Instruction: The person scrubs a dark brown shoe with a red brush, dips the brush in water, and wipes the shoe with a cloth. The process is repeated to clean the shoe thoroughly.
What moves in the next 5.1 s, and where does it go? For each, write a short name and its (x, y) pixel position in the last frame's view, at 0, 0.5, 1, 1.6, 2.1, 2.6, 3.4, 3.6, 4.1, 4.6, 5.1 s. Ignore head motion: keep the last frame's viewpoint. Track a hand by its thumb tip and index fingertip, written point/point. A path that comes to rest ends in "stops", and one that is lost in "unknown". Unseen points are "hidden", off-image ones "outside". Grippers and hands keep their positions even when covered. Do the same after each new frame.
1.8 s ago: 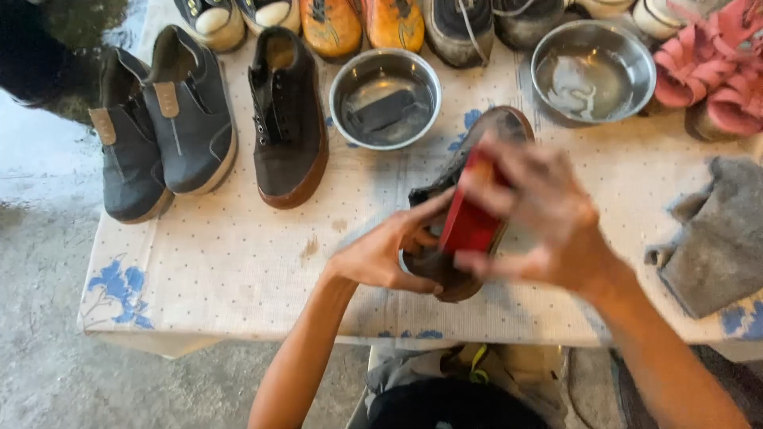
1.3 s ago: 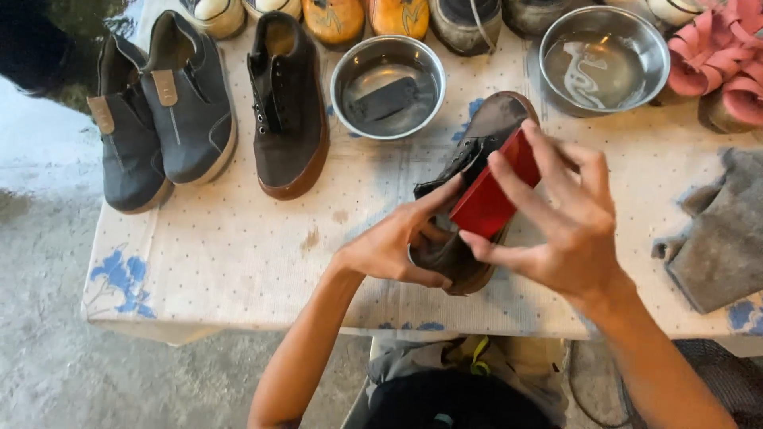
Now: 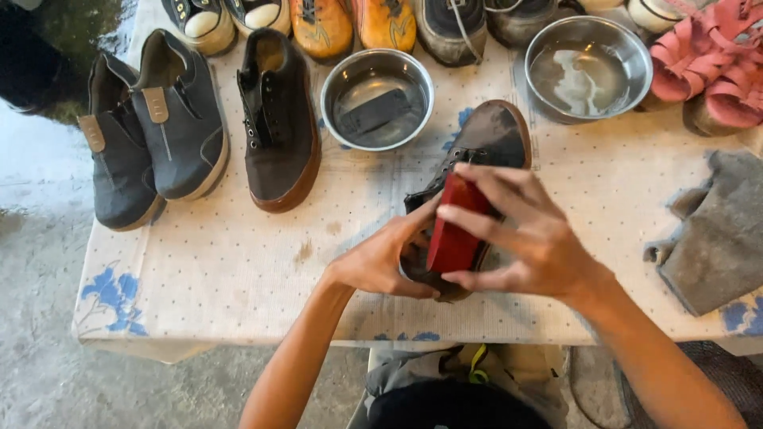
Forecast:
red shoe brush: (458, 223) (463, 229) (488, 193) (457, 240) (475, 229) (496, 233) (505, 232) (495, 246) (489, 237) (475, 244) (502, 170)
left hand: (439, 296)/(457, 185) (438, 295)/(448, 182) (438, 294)/(447, 184) (443, 293)/(453, 176) (450, 296)/(458, 181) (458, 297)/(460, 180) (463, 293)/(468, 184) (454, 288)/(464, 183) (461, 294)/(468, 182) (455, 296)/(467, 185) (461, 295)/(464, 186)
right hand: (444, 276)/(449, 209) (445, 280)/(456, 207) (457, 239)/(487, 182) (431, 286)/(453, 223) (437, 268)/(481, 205) (453, 268)/(513, 211) (463, 266)/(524, 215) (454, 280)/(506, 228) (460, 290)/(492, 222) (453, 299)/(477, 224) (480, 224)/(500, 159)

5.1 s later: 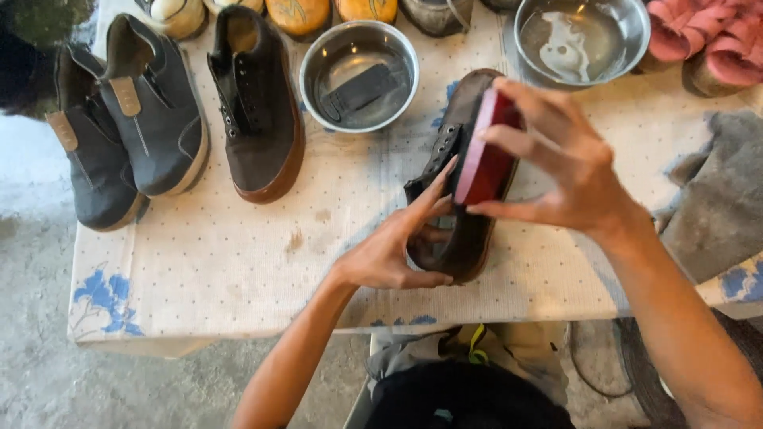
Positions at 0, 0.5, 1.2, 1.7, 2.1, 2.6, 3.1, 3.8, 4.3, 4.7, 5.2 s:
dark brown canvas shoe: (467, 176) (460, 179) (460, 181) (461, 179) (460, 179) (465, 176) (465, 178) (485, 184) (491, 187) stops
red shoe brush: (489, 147) (483, 170) (480, 146) (481, 149) (495, 148) (484, 189) (484, 230) (518, 253) (535, 255) (528, 260) (526, 264)
left hand: (453, 279)/(450, 167) (445, 280)/(444, 172) (446, 280)/(443, 170) (450, 280)/(449, 170) (436, 287)/(459, 165) (400, 249)/(464, 168) (404, 250)/(462, 159) (465, 203)/(523, 161) (465, 199)/(530, 159) (463, 197)/(525, 155) (469, 199)/(531, 155)
right hand: (469, 205)/(486, 136) (473, 224)/(468, 156) (456, 211)/(471, 125) (458, 208)/(477, 122) (469, 205)/(495, 123) (459, 252)/(483, 168) (460, 280)/(475, 210) (470, 285)/(532, 235) (483, 286)/(538, 232) (480, 295)/(533, 233) (474, 290)/(524, 240)

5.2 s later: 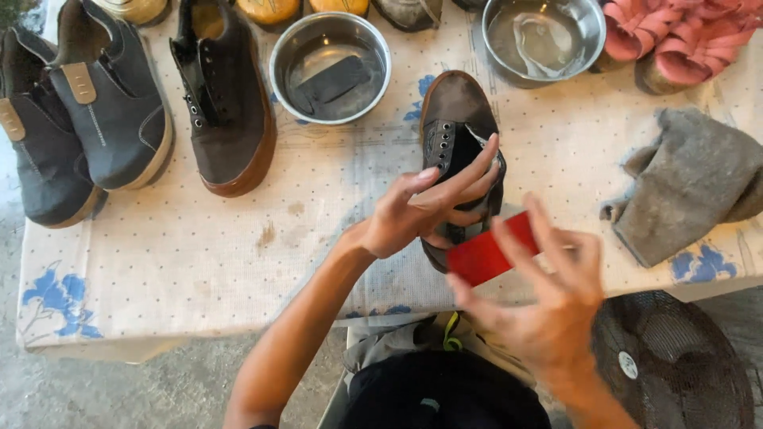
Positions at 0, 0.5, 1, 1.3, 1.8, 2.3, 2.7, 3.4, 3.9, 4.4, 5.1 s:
dark brown canvas shoe: (461, 174) (461, 176) (457, 174) (440, 173) (427, 173) (423, 173) (420, 171) (417, 172) (440, 180) (450, 180) (440, 163)
red shoe brush: (495, 248) (526, 241) (492, 222) (462, 193) (441, 154) (456, 128) (439, 120) (423, 130) (484, 111) (576, 109) (559, 188)
left hand: (439, 182)/(499, 143) (438, 181)/(496, 143) (403, 195)/(464, 139) (355, 185)/(435, 145) (328, 173)/(416, 160) (313, 172)/(403, 163) (310, 166)/(407, 159) (312, 164)/(401, 150) (401, 127)/(456, 147) (507, 191)/(469, 130) (397, 129)/(421, 88)
right hand: (445, 274)/(493, 225) (486, 257)/(532, 213) (459, 273)/(496, 206) (442, 251)/(461, 179) (411, 214)/(437, 132) (429, 171)/(461, 97) (413, 168)/(442, 88) (394, 175)/(415, 107) (464, 139)/(469, 85) (641, 100)/(574, 79) (604, 209)/(622, 183)

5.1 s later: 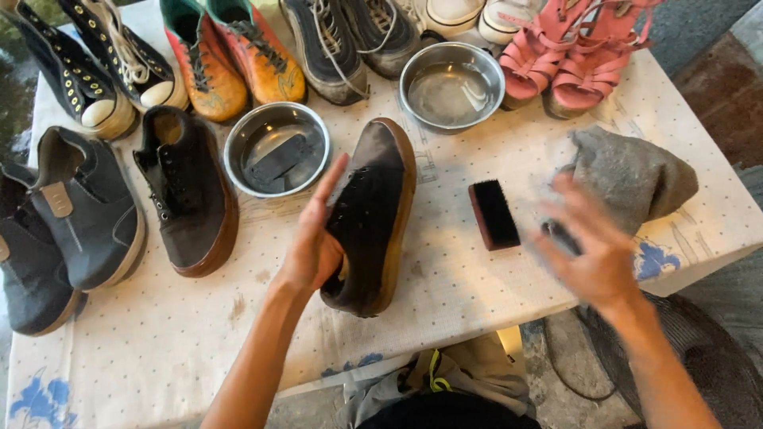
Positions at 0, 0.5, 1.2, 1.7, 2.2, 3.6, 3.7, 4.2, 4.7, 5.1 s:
dark brown canvas shoe: (370, 218) (368, 203) (353, 199) (357, 199) (361, 198) (346, 200) stops
gray cloth: (622, 185) (618, 180) (410, 187) (411, 203) (409, 203) (415, 184) (421, 197) (411, 246) (427, 274) (440, 308)
left hand: (319, 200)/(345, 158) (299, 198)/(351, 152) (298, 198)/(352, 162) (306, 204)/(353, 166) (307, 204)/(351, 162) (271, 200)/(335, 160) (272, 203)/(333, 161) (268, 208)/(329, 162) (259, 207)/(323, 163) (254, 204)/(321, 160)
right hand: (530, 230)/(537, 205) (635, 161)/(656, 122) (343, 219)/(363, 172) (354, 196)/(338, 161) (358, 222)/(340, 196) (365, 186)/(345, 176) (368, 203)/(345, 186) (363, 257)/(332, 242) (381, 297)/(348, 283) (427, 289)/(386, 273)

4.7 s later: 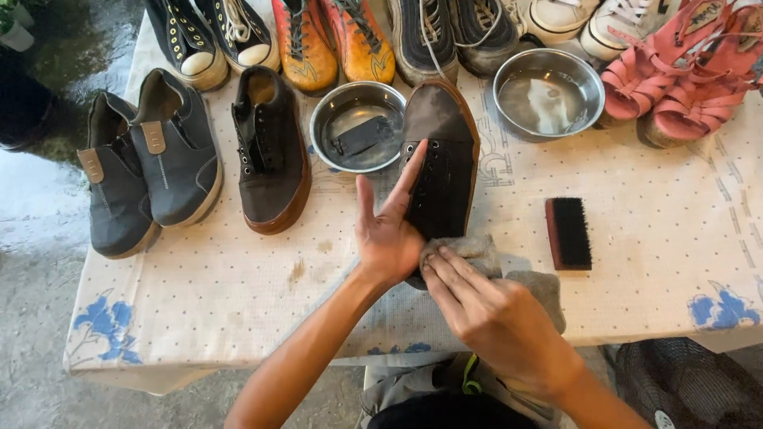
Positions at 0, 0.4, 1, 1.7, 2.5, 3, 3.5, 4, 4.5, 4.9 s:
gray cloth: (486, 276) (497, 312) (475, 269) (497, 216) (462, 242) (485, 214) (451, 210) (476, 249) (479, 190) (457, 232)
left hand: (360, 175)/(424, 144) (354, 172)/(419, 142) (361, 182)/(438, 149) (358, 183)/(443, 150) (371, 184)/(441, 148) (371, 188)/(446, 152) (366, 190)/(428, 160) (359, 178)/(428, 143) (379, 191)/(443, 160) (367, 184)/(433, 147)
right hand: (459, 286)/(427, 267) (509, 289)/(478, 264) (451, 278)/(433, 259) (518, 182)/(509, 160) (441, 248)/(416, 233) (486, 176)/(484, 145) (419, 230)/(409, 213) (505, 220)/(481, 198) (448, 185)/(441, 162) (432, 245)/(411, 227)

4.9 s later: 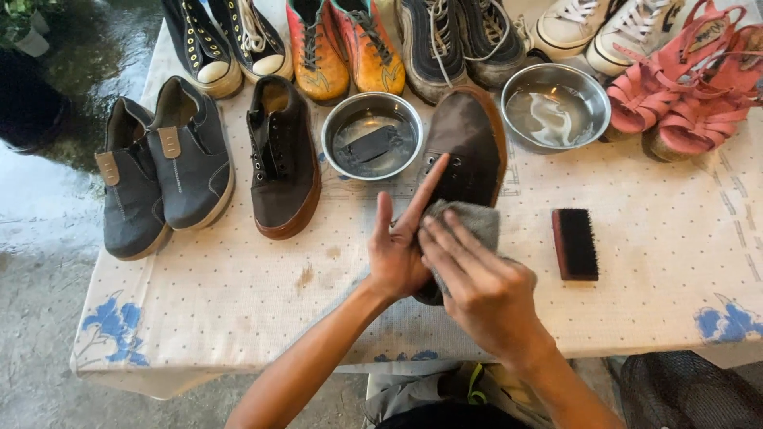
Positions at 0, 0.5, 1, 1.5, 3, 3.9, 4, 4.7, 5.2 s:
dark brown canvas shoe: (458, 191) (449, 193) (454, 191) (465, 190) (472, 217) (470, 219) (470, 218) (470, 226) (471, 230)
red shoe brush: (576, 244) (576, 244) (576, 244) (576, 244) (654, 170) (394, 109) (386, 106) (354, 117) (353, 125)
gray cloth: (467, 241) (484, 315) (483, 274) (481, 333) (634, 283) stops
left hand: (380, 191)/(444, 157) (365, 187)/(431, 156) (364, 189)/(436, 156) (366, 195)/(447, 160) (394, 169)/(467, 170) (419, 170)/(484, 175) (419, 169)/(484, 175) (428, 178)/(488, 181) (431, 183)/(490, 186)
right hand: (442, 253)/(422, 235) (464, 295)/(438, 271) (458, 275)/(428, 256) (482, 340)/(453, 312) (668, 224)/(655, 134) (412, 153)/(368, 75) (385, 147)/(376, 82) (330, 142)/(356, 54) (331, 150)/(365, 86)

